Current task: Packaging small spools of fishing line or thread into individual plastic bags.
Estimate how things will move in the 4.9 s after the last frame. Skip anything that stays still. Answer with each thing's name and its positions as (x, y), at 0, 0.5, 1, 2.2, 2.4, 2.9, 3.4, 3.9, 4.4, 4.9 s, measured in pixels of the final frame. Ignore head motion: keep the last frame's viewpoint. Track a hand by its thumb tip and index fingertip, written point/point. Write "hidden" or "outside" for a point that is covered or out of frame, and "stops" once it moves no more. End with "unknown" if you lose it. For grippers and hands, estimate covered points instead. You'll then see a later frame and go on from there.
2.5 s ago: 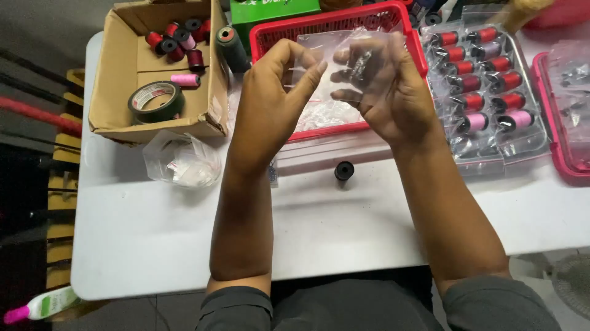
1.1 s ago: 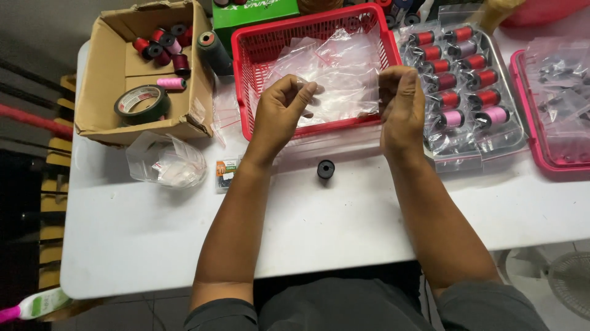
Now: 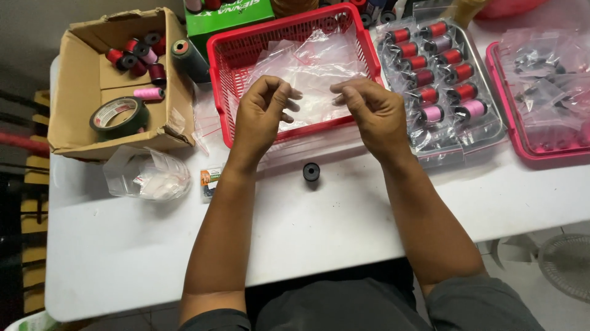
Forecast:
small clear zip bag: (318, 97) (314, 102) (346, 84) (228, 108) (232, 105) (249, 110) (305, 152) stops
purple thread spool: (312, 173) (312, 173) (312, 173) (312, 173) (310, 178) (308, 153) (338, 109) (333, 114) (330, 109) (328, 107)
left hand: (288, 83)/(291, 90) (277, 85)/(287, 96) (314, 107)/(267, 54) (198, 83)/(245, 54) (188, 75)/(258, 55) (213, 72)/(283, 70) (306, 104)/(352, 132) (311, 105)/(354, 130) (310, 99)/(348, 128) (308, 95)/(346, 124)
right hand: (341, 89)/(334, 99) (333, 102)/(312, 108) (341, 100)/(324, 89) (308, 191)/(300, 164) (318, 186)/(313, 182) (315, 166)/(312, 149) (348, 117)/(345, 94) (338, 126)/(335, 105) (336, 120)/(339, 100) (333, 116)/(339, 108)

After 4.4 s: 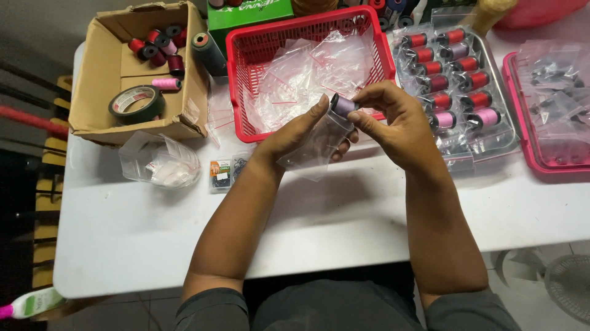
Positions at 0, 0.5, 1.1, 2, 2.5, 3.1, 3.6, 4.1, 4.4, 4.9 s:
small clear zip bag: (316, 147) (317, 147) (319, 146) (319, 143) (339, 108) (349, 93) (346, 96) (347, 95) (343, 99) (351, 119)
purple thread spool: (344, 107) (342, 104) (341, 117) (328, 133) (347, 104) (352, 92) (333, 96) (336, 95) (335, 98) (342, 115)
left hand: (325, 95)/(360, 126) (323, 91)/(358, 123) (331, 98)/(358, 120) (322, 84)/(357, 116) (335, 124)/(339, 104) (336, 102)/(336, 90) (347, 109)/(343, 91) (337, 95)/(341, 101) (343, 107)/(342, 97) (338, 110)/(347, 103)
right hand: (349, 117)/(353, 98) (347, 113)/(353, 106) (347, 112)/(345, 107) (333, 127)/(338, 127) (366, 93)/(357, 107) (375, 93)/(374, 84) (362, 96)/(349, 100) (354, 108)/(340, 111) (362, 103)/(345, 107) (385, 95)/(379, 120)

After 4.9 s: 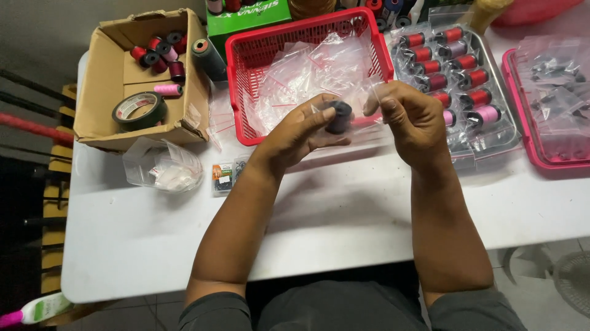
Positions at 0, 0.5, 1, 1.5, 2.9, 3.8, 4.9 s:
small clear zip bag: (348, 120) (348, 130) (336, 93) (336, 104) (338, 101) (337, 104) (333, 104)
purple thread spool: (338, 117) (344, 141) (332, 108) (334, 116) (333, 109) (329, 116) (328, 111)
left hand: (335, 111)/(345, 104) (347, 127)/(358, 126) (341, 106)/(328, 86) (341, 106)/(334, 102) (324, 93)/(339, 97) (324, 106)/(333, 102) (330, 104)/(337, 100)
right hand: (381, 95)/(376, 120) (372, 99)/(372, 127) (347, 99)/(351, 80) (352, 92)/(342, 94) (359, 93)/(356, 91) stops

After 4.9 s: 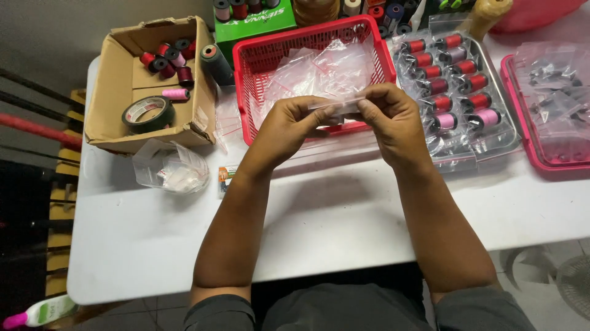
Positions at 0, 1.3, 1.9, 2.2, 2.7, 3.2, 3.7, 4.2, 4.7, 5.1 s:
left hand: (337, 106)/(342, 103) (329, 115)/(330, 104) (336, 113)/(335, 110) (335, 109)/(339, 101) (334, 105)/(340, 98) (341, 109)/(342, 102) (339, 107)/(339, 104) (341, 109)/(342, 106) stops
right hand: (362, 100)/(362, 95) (371, 93)/(370, 92) (376, 88)/(373, 89) (363, 94)/(362, 95) (362, 96)/(364, 94) (361, 98)/(363, 100) (358, 101)/(359, 102) (356, 106)/(357, 101) (349, 113)/(351, 110) (357, 109)/(360, 108)

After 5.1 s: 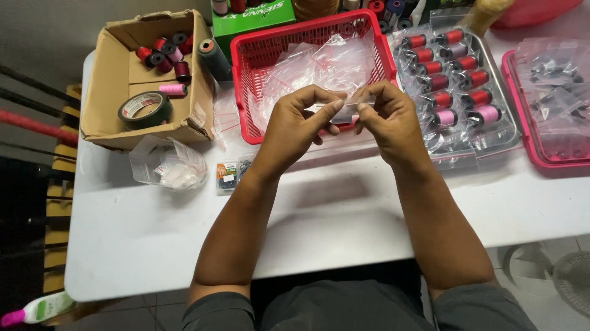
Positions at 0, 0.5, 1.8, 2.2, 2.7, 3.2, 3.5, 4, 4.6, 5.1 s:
small clear zip bag: (346, 108) (330, 101) (339, 120) (339, 123) (338, 127) (333, 122) (330, 113) (327, 113) (324, 110) (332, 111)
purple thread spool: (342, 114) (326, 108) (323, 118) (322, 118) (324, 143) (317, 134) (315, 118) (310, 121) (307, 117) (315, 125)
left hand: (341, 103)/(343, 103) (323, 89)/(325, 89) (352, 113)/(354, 111) (346, 111)/(347, 111) (340, 108)/(340, 109) (327, 100)/(327, 102) (320, 96)/(320, 98) (314, 93)/(312, 96) (305, 91)/(306, 93) (322, 94)/(322, 99)
right hand: (356, 105)/(359, 103) (359, 102)/(344, 95) (348, 118)/(356, 112) (345, 117)/(350, 116) (352, 120)/(357, 119) (351, 118)/(356, 117) (352, 118)/(355, 117) (352, 118)/(355, 117) (351, 118)/(355, 117) (341, 120)/(342, 104)

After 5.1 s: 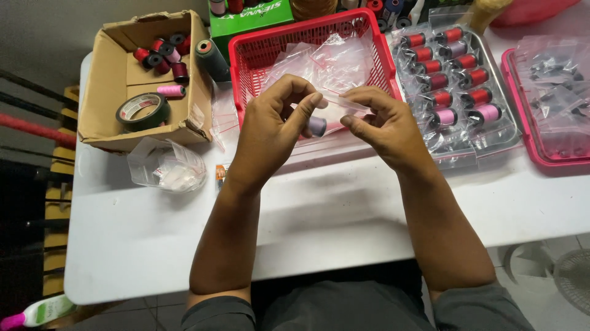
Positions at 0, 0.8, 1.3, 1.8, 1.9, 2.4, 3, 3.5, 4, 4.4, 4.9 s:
small clear zip bag: (332, 112) (335, 108) (337, 157) (457, 172) (468, 152) (453, 150) stops
purple thread spool: (314, 126) (328, 119) (331, 162) (439, 174) (449, 143) (450, 136) stops
dark maroon thread spool: (180, 73) (180, 73) (180, 73) (180, 73) (180, 73) (180, 73) (180, 73) (180, 73) (183, 75) (180, 73) (251, 143)
left hand: (321, 95)/(321, 100) (324, 111)/(329, 111) (321, 161)/(327, 159) (363, 200)/(366, 184) (362, 200)/(365, 184) (358, 200)/(362, 187) (354, 207)/(357, 188) (191, 142)/(189, 127) (182, 73)/(177, 66) (177, 61)/(171, 69) (249, 154)/(245, 147)
right hand: (341, 120)/(342, 104) (352, 98)/(344, 98) (340, 162)/(338, 148) (453, 174)/(450, 160) (472, 158)/(469, 143) (457, 173)/(454, 150) (426, 188)/(447, 157) (400, 217)/(408, 204) (378, 232)/(379, 222) stops

